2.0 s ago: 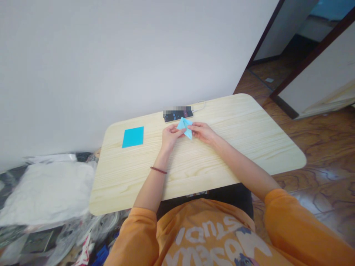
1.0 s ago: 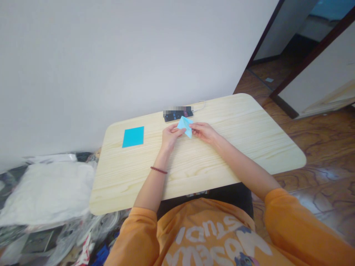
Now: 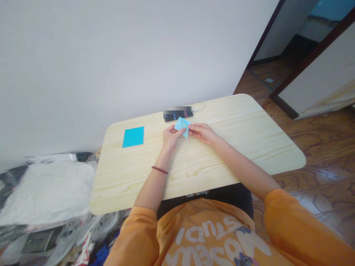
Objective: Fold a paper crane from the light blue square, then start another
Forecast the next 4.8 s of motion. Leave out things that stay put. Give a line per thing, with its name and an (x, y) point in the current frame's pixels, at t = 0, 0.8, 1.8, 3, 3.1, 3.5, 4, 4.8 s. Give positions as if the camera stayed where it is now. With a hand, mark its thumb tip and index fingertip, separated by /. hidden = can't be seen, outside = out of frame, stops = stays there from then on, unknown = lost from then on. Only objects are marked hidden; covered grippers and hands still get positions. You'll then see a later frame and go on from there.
folded light blue origami paper: (183, 126) (184, 126) (185, 126) (189, 133) stops
left hand: (187, 129)/(183, 126) (187, 130)/(183, 128) (188, 130)/(183, 127) (191, 137)/(186, 132) (191, 137)/(187, 132) (191, 139)/(190, 134) (195, 135)/(191, 133) (195, 137)/(191, 135)
right hand: (186, 127)/(189, 127) (187, 129)/(189, 128) (187, 128)/(191, 130) (188, 129)/(187, 129) (188, 129)/(188, 129) (188, 129)/(188, 130) (188, 127)/(189, 128) (191, 121)/(194, 130)

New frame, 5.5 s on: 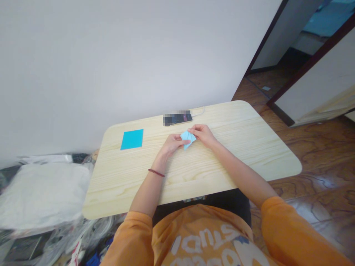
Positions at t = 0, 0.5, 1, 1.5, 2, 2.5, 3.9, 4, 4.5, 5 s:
folded light blue origami paper: (188, 138) (186, 135) (184, 133) (183, 135) (185, 138) (184, 134) (180, 128) stops
left hand: (192, 142)/(189, 139) (191, 139)/(185, 136) (188, 135)/(181, 134) (188, 139)/(184, 135) (189, 144)/(186, 138) (189, 138)/(186, 134) (182, 128)/(178, 129) stops

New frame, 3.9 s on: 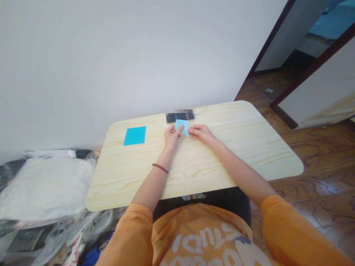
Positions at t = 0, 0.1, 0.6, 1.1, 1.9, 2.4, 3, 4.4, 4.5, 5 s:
folded light blue origami paper: (182, 126) (182, 127) (182, 126) (182, 126) (180, 126) (183, 130) (184, 138) (188, 137) stops
left hand: (184, 126)/(180, 127) (184, 126)/(181, 128) (184, 126)/(180, 128) (184, 126)/(180, 126) (182, 125)/(179, 127) (184, 129)/(178, 124) (188, 133)/(185, 131) (189, 132)/(187, 132) stops

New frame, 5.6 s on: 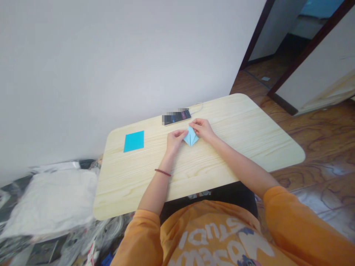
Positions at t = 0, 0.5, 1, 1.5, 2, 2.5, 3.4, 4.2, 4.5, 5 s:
folded light blue origami paper: (191, 137) (190, 138) (189, 137) (187, 137) (186, 137) (187, 136) (187, 133) (186, 126) stops
left hand: (189, 132)/(188, 132) (189, 132)/(187, 133) (187, 132)/(187, 133) (186, 133)/(185, 134) (186, 132)/(185, 132) (186, 133)/(185, 131) (185, 131)/(183, 129) (186, 130)/(181, 123) (183, 129)/(178, 125) (178, 124)/(181, 126)

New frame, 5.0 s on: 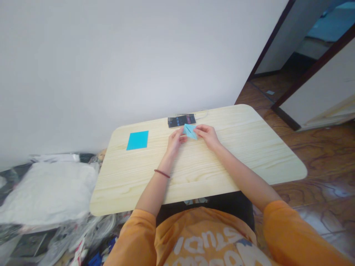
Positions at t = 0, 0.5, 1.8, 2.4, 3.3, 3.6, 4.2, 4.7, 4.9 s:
folded light blue origami paper: (190, 131) (190, 130) (190, 132) (190, 136) stops
left hand: (183, 128)/(185, 130) (186, 132)/(185, 129) (186, 130)/(187, 129) (190, 134)/(186, 129) stops

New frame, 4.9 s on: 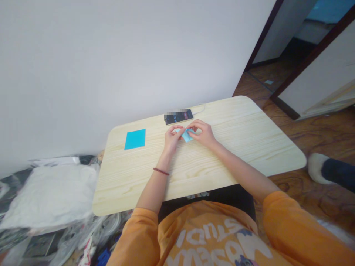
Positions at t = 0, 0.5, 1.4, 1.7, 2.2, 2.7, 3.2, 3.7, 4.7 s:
folded light blue origami paper: (187, 134) (188, 129) (186, 129) (185, 131) (184, 132) (187, 131) (187, 129) (188, 127) (188, 124)
left hand: (186, 129)/(183, 128) (188, 129)/(187, 126) (188, 130)/(186, 123) (187, 130)/(185, 123) (189, 131)/(187, 125) (189, 134)/(188, 124) (189, 133)/(185, 124) stops
right hand: (189, 131)/(187, 130) (193, 126)/(193, 127) (188, 128)/(192, 126) (189, 129)/(189, 126) (187, 132)/(189, 128) (187, 131)/(192, 128) (188, 130)/(194, 128) (188, 129)/(195, 127) (190, 128)/(195, 125)

